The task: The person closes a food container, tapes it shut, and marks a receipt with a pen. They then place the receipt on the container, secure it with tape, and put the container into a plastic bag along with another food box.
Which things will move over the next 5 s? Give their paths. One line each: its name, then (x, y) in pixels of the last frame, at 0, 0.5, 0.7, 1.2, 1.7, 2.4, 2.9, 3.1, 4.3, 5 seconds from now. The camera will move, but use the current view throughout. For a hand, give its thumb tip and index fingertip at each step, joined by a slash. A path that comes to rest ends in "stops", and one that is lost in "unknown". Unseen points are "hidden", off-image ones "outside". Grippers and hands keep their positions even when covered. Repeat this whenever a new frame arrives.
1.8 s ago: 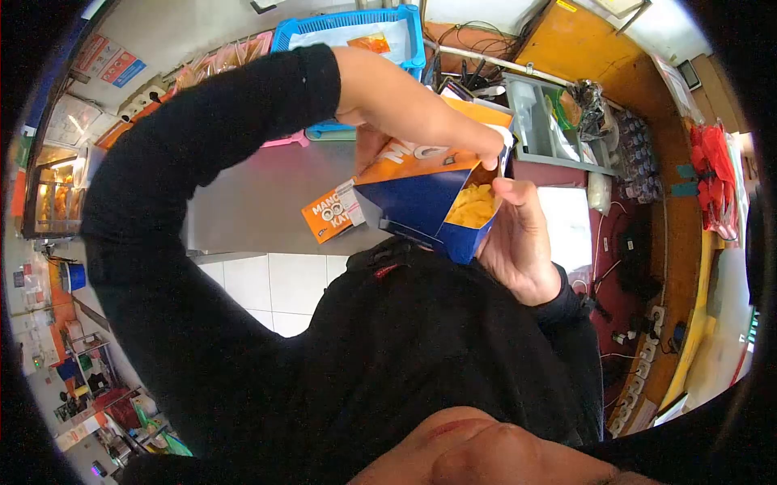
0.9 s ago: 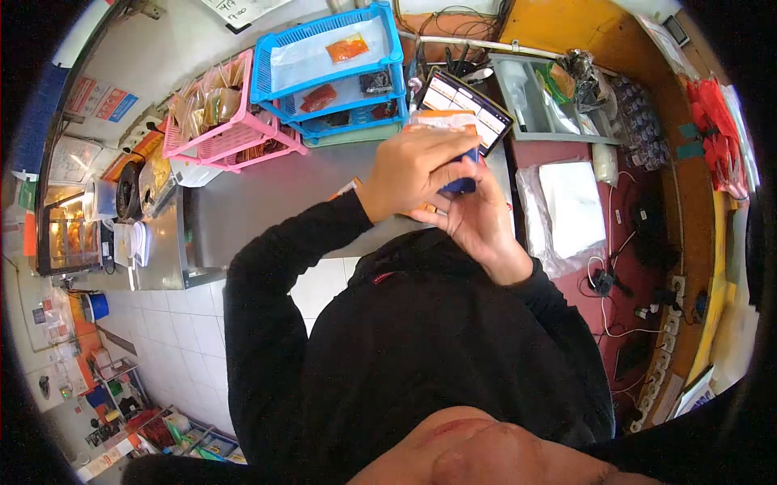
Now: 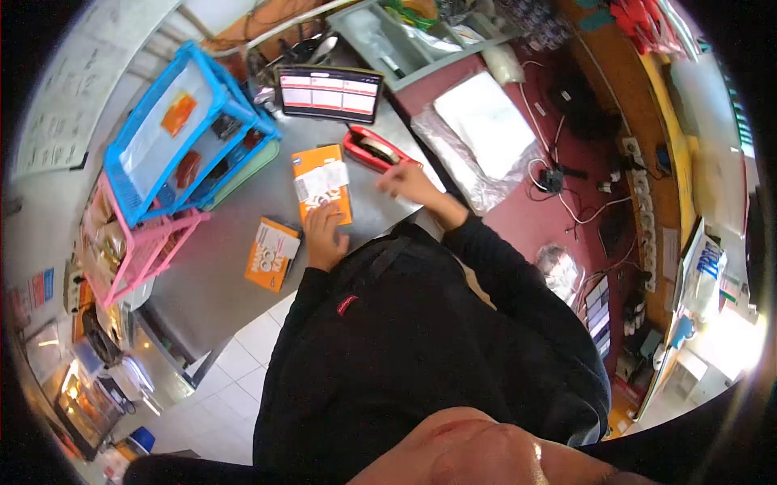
clear plastic bag: hidden hidden hidden (482, 125) (528, 115) (489, 145) (356, 225) (358, 221) (366, 204) (355, 198)
left hand: (344, 230)/(340, 214) (308, 175)/(289, 176) (302, 179)/(290, 178) (281, 204)/(274, 193) (463, 167)/(457, 154) (449, 183)/(460, 179) (385, 206)/(382, 206) (368, 209)/(368, 203) (396, 191)/(395, 183) (294, 202)/(286, 204)
right hand: (382, 183)/(381, 186) (477, 131)/(482, 131) (483, 138)/(484, 133) (500, 115)/(498, 116) (573, 95)/(573, 89) (551, 112)/(543, 107) (435, 159)/(457, 161) (490, 122)/(510, 124) (384, 174)/(386, 187) (437, 181)/(453, 183)

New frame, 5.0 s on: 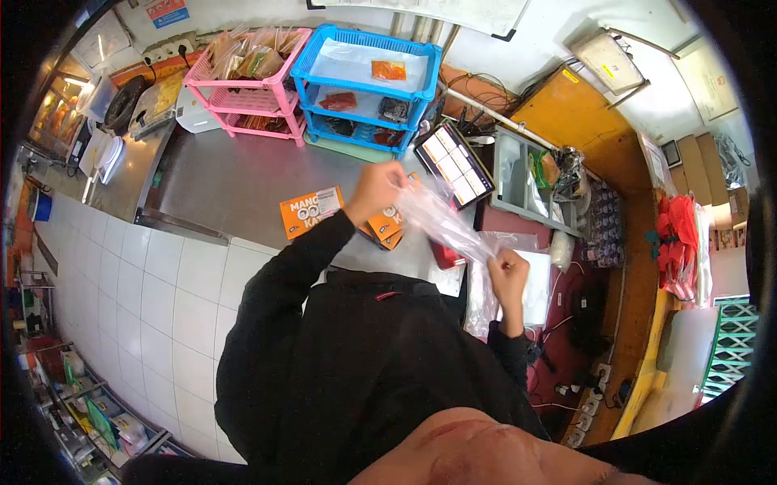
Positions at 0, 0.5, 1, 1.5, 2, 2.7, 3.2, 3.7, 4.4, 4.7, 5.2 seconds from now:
clear plastic bag: (443, 223) (438, 213) (467, 200) (470, 193) (383, 177) (315, 223) (333, 211) (390, 222) (378, 221) (383, 234) (404, 262)
left hand: (409, 188)/(405, 183) (433, 189)/(430, 187) (421, 129)/(423, 126) (391, 170)/(397, 166) (315, 161)/(319, 130) (284, 238)/(278, 208) (296, 224)/(294, 196) (347, 249)/(357, 216) (339, 228)/(345, 207) (355, 240)/(363, 194) (362, 279)/(369, 231)
right hand: (492, 260)/(501, 269) (429, 232)/(437, 221) (490, 263)/(508, 257) (541, 202)/(550, 189) (463, 220)/(454, 204) (407, 222)/(425, 225) (383, 189)/(368, 187) (456, 210)/(448, 210) (421, 233)/(418, 222) (405, 255)/(406, 244) (541, 179)/(539, 180)

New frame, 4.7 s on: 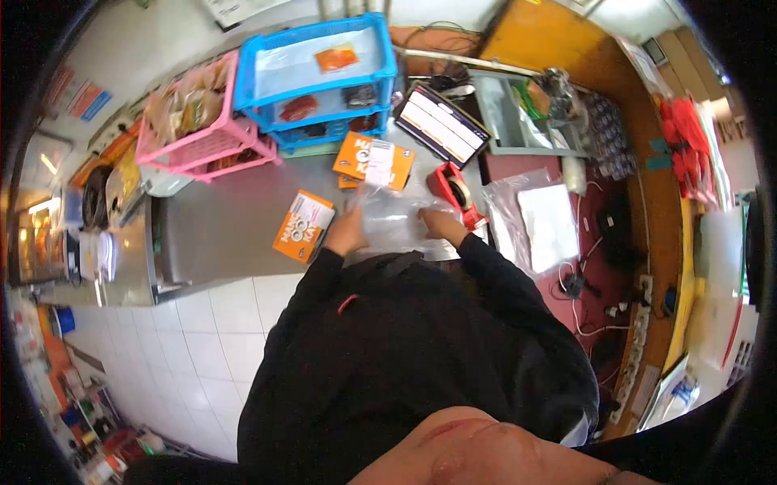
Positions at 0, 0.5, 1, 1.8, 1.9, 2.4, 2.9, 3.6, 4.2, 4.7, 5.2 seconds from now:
orange and blue food box with receipt: (374, 161) (374, 161) (374, 161) (374, 161) (374, 161) (374, 161) (374, 161) (366, 164) (299, 197) (295, 219) (300, 220)
orange and blue food box: (350, 182) (350, 182) (350, 182) (350, 182) (350, 182) (350, 182) (350, 182) (350, 182) (350, 182) (350, 182) (365, 169)
clear plastic bag: (395, 223) (426, 242) (423, 243) (421, 242) (421, 242) (423, 238) (425, 229) (405, 226) (387, 233) (410, 211) (398, 229)
white plastic spoons: hidden (530, 123) (536, 127) (569, 114) (568, 123) (552, 106) hidden hidden hidden hidden hidden
left hand: (369, 241)/(360, 193) (391, 274)/(380, 225) (394, 272)/(377, 228) (393, 273)/(376, 230) (394, 272)/(376, 229) (393, 270)/(375, 225) (407, 265)/(397, 207) (382, 257)/(364, 211) (372, 259)/(361, 219) (382, 262)/(378, 229) (388, 266)/(376, 226)
right hand: (423, 233)/(421, 221) (535, 113)/(533, 114) (541, 125)/(544, 122) (583, 116)/(586, 126) (586, 119)/(589, 126) (554, 110)/(565, 114) (411, 245)/(412, 230) (374, 183)/(373, 133) (313, 221)/(290, 171) (315, 239)/(271, 213) (372, 191)/(359, 150)

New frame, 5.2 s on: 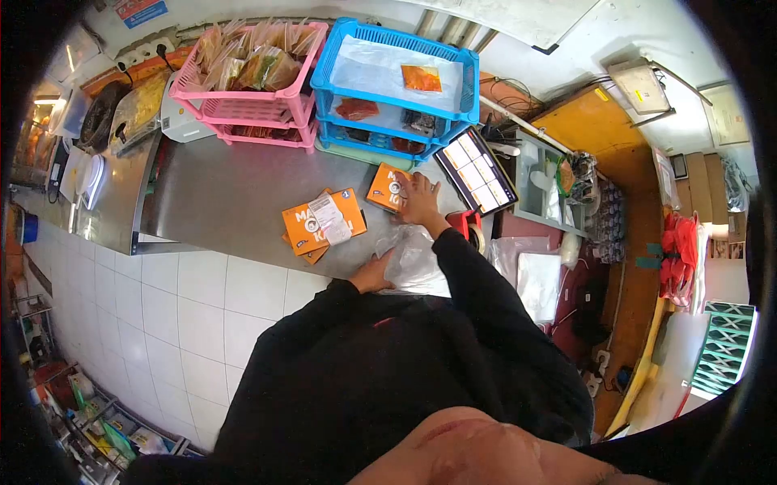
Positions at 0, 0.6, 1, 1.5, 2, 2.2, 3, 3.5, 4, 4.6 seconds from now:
orange and blue food box: (401, 192) (455, 202) (434, 263) (444, 246) (429, 247) (430, 252) (427, 260) (422, 258) (439, 274) (439, 274)
clear plastic bag: (413, 258) (429, 266) (440, 260) (461, 259) (451, 261) (449, 266) (432, 264) (428, 264) (431, 283) (454, 252)
left hand: (394, 289)/(392, 248) (403, 285)/(400, 237) (409, 278)/(403, 238) (415, 274)/(417, 221) (462, 318)/(488, 266) (468, 324)/(497, 274) (395, 285)/(387, 233) (383, 278)/(372, 232) (407, 294)/(422, 262) (403, 300)/(407, 282)
right hand: (398, 214)/(401, 172) (448, 227)/(483, 157) (427, 275)/(421, 237) (441, 260)/(436, 223) (424, 249)/(425, 219) (422, 255)/(424, 223) (420, 265)/(409, 235) (435, 270)/(428, 236) (417, 268)/(400, 229) (353, 238)/(314, 202)

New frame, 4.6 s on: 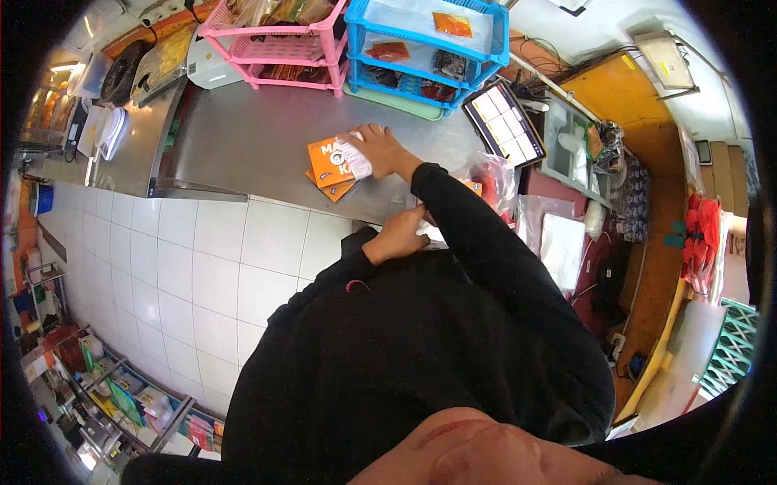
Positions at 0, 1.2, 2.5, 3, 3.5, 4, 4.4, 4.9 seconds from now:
orange and blue food box with receipt: (345, 158) (482, 218) (463, 216) (458, 208) (543, 221) (602, 153) (537, 177) (460, 197)
orange and blue food box: (471, 189) hidden hidden hidden (491, 205) (586, 247) hidden hidden
clear plastic bag: (483, 188) (476, 219) (481, 228) (462, 215) (538, 223) (604, 195) (548, 185) (479, 196)
left hand: (427, 236)/(433, 216) (421, 204)/(457, 150) (478, 226)/(484, 215) (505, 249)/(518, 239) (456, 109)/(453, 103) (513, 206)/(532, 173) (483, 156)/(487, 141) (482, 211)/(485, 194)
right hand: (378, 173)/(341, 134) (501, 258)/(504, 248) (464, 239)/(493, 210) (468, 228)/(482, 215) (591, 292)/(603, 275) (694, 220)/(700, 191) (539, 201)/(539, 176) (469, 191)/(465, 193)

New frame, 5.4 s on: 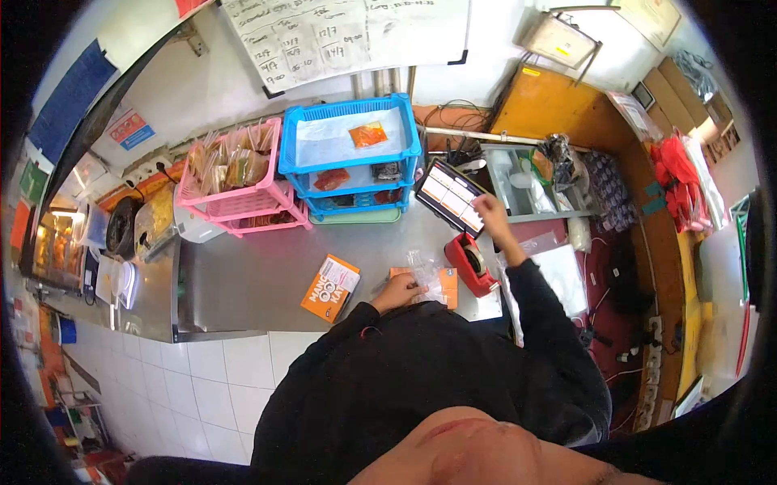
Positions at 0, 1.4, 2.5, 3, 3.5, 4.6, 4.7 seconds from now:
right hand: (473, 204)/(474, 204) (469, 180)/(471, 186) (499, 189)/(502, 183) (506, 191)/(505, 191) (503, 202)/(507, 206) (507, 175)/(508, 173) (507, 175)/(509, 172)

